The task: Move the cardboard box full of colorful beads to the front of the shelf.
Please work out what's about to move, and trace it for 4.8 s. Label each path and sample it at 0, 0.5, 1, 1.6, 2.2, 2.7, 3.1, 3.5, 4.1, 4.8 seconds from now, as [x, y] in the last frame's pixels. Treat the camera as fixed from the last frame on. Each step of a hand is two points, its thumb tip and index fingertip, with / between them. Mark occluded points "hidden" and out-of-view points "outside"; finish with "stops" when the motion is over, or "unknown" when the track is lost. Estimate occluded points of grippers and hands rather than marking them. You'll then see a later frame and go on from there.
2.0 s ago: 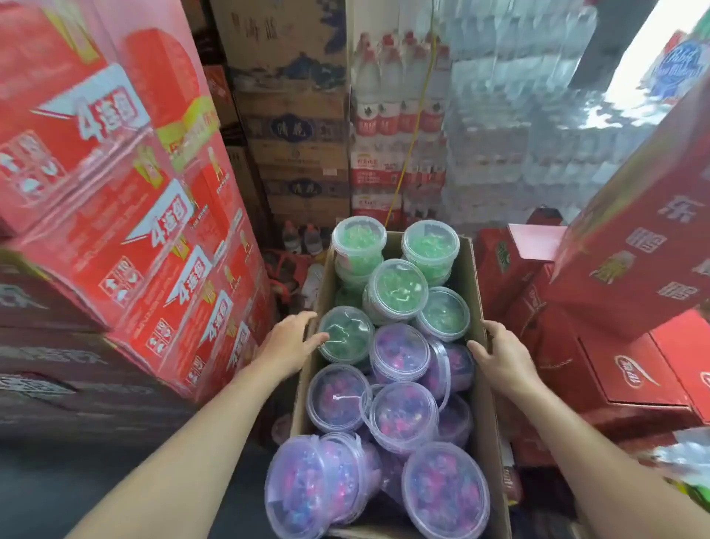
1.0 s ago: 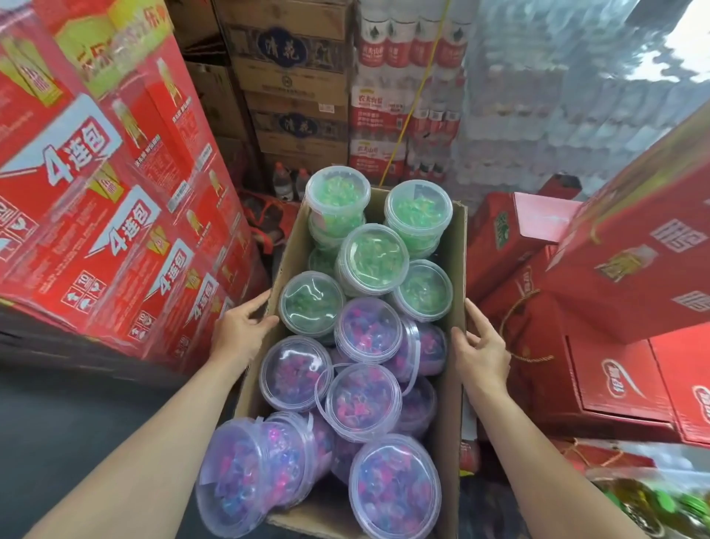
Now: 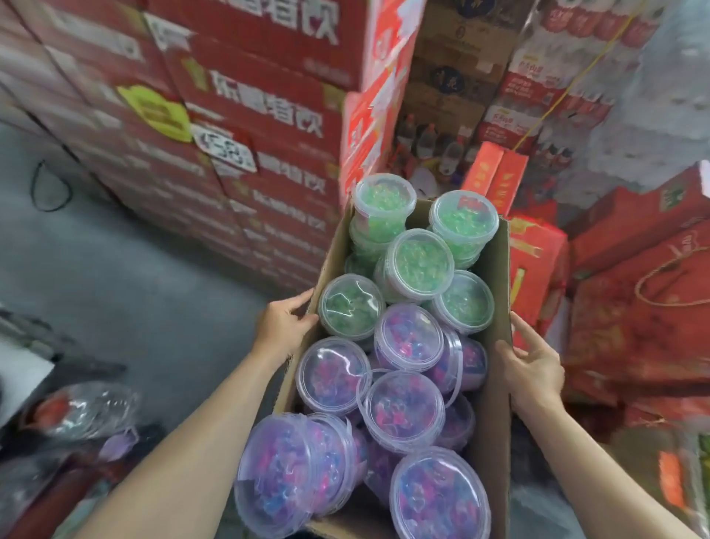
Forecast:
cardboard box of bead tubs: [406, 372] [369, 399] [376, 434] [384, 486] [218, 434] [76, 278] outside outside outside outside
left hand: [318, 317]/[312, 290] [282, 335]/[280, 310] [276, 375]/[274, 347] [254, 481]/[239, 447] [84, 481]/[60, 455] outside outside outside outside outside
right hand: [503, 343]/[510, 311] [470, 380]/[475, 338] [476, 402]/[481, 358] [463, 410]/[452, 363] [279, 334]/[262, 301] [114, 182]/[95, 157] outside outside outside outside

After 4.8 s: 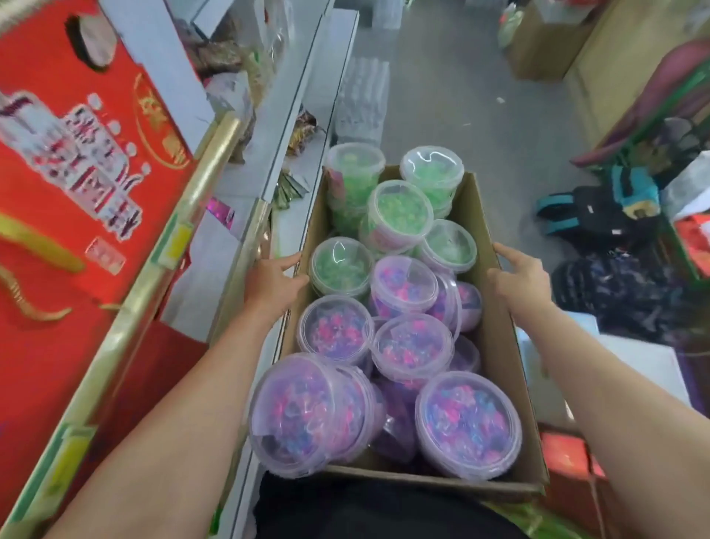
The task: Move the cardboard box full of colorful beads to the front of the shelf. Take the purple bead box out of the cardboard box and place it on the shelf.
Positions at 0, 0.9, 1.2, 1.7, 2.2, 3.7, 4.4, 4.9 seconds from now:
cardboard box of bead tubs: [404, 319] [407, 85] [402, 53] [380, 32] [372, 39] [371, 47] stops
purple bead tub: [297, 415] [297, 415] [297, 415] [297, 415] [297, 415] [342, 46] [358, 36] [368, 30]
purple bead tub: [467, 425] [467, 425] [467, 425] [467, 425] [467, 425] [384, 58] [387, 46] [393, 33]
left hand: [306, 276]/[299, 254] [356, 50]/[349, 44] [354, 28]/[347, 23] [340, 6]/[336, 3] [335, 19]/[332, 16] [340, 38]/[333, 43] [354, 31]/[349, 33] [362, 29]/[356, 28]
right hand: [492, 274]/[492, 246] [460, 45]/[460, 35] [446, 19]/[446, 11] [419, 7]/[421, 2] [408, 20]/[410, 16] [384, 51]/[391, 57] [391, 35]/[398, 48] [396, 23]/[402, 34]

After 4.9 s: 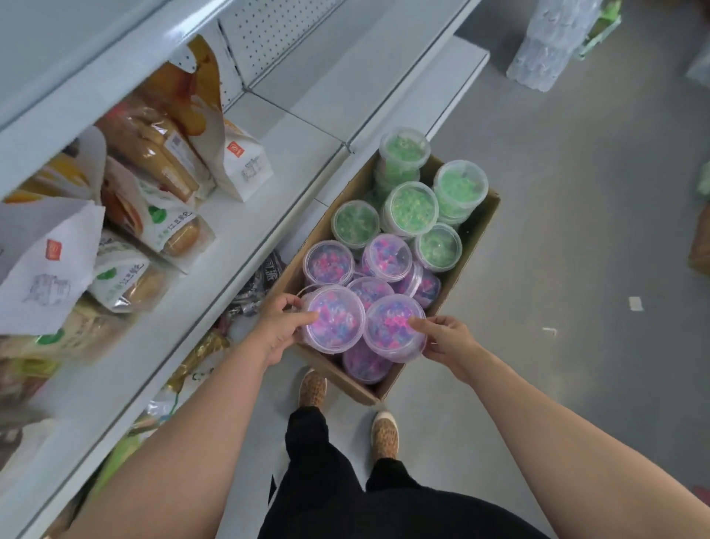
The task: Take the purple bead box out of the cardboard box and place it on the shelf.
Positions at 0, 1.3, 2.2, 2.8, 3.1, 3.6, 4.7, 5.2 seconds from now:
purple bead tub: [333, 319] outside outside outside outside outside outside outside
purple bead tub: [395, 327] outside outside outside outside outside outside outside
left hand: [319, 316]/[308, 308] outside unknown
right hand: [408, 319]/[421, 325] outside unknown

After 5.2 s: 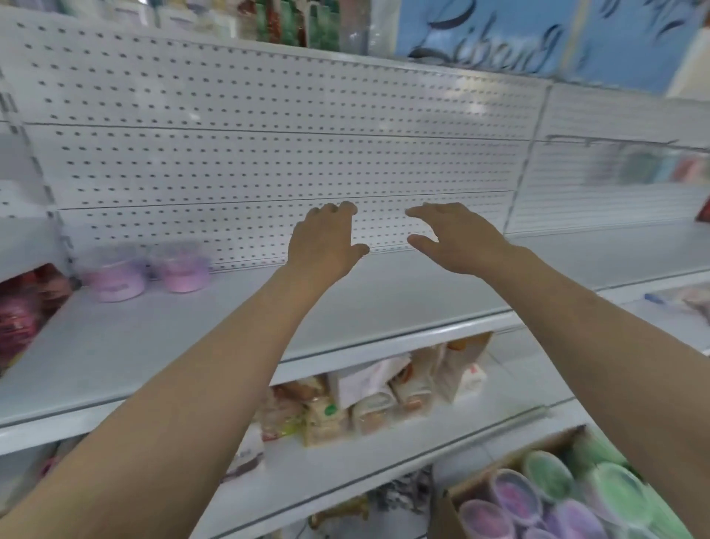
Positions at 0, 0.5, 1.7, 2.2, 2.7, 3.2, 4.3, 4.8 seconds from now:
purple bead tub: [486, 521] [486, 521] [502, 532] outside [575, 487] [509, 358] [72, 328] [65, 301]
purple bead tub: outside outside outside outside [646, 497] [612, 368] [130, 314] [133, 289]
left hand: [376, 245]/[361, 207] [552, 336]/[534, 302] [502, 501]/[470, 494] outside/[508, 531] [554, 485]/[534, 491] [460, 347]/[448, 371] [112, 321]/[104, 310] [109, 296]/[96, 293]
right hand: [419, 235]/[416, 207] [593, 331]/[585, 302] outside outside [647, 517]/[670, 533] [558, 359]/[569, 366] [166, 311]/[187, 296] [162, 296]/[177, 277]

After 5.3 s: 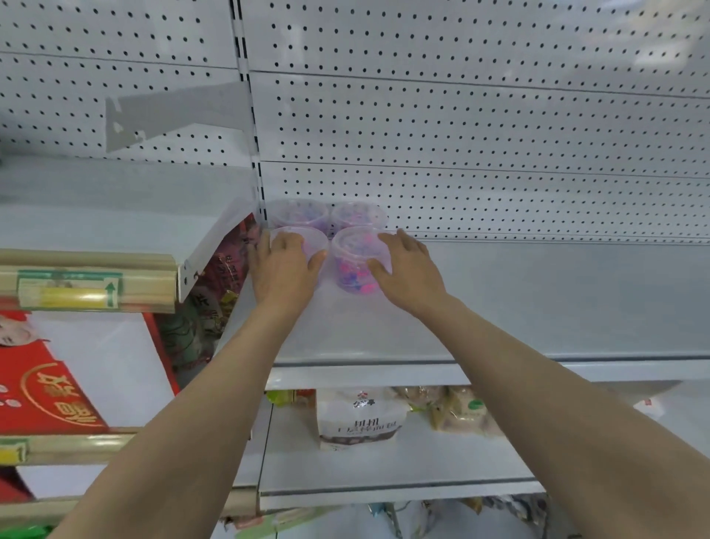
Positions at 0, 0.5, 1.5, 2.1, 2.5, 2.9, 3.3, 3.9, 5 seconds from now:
purple bead tub: outside outside outside outside outside outside outside outside [309, 318]
purple bead tub: outside outside outside outside outside outside outside outside [394, 316]
left hand: [319, 250]/[296, 240] [591, 263]/[570, 211] outside outside outside outside outside outside/[686, 466] [301, 295]/[265, 266]
right hand: [372, 259]/[383, 233] [663, 262]/[656, 214] outside outside outside outside outside outside [414, 297]/[420, 331]

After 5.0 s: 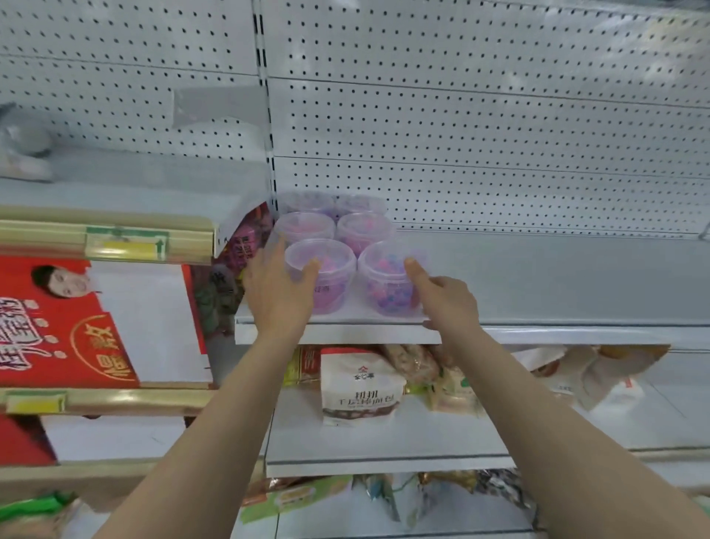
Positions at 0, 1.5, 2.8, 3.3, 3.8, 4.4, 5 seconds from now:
left hand: [313, 258]/[283, 235] [527, 278]/[518, 231] outside/[683, 513] outside outside outside outside
right hand: [408, 260]/[414, 294] [573, 281]/[580, 242] outside outside outside outside outside

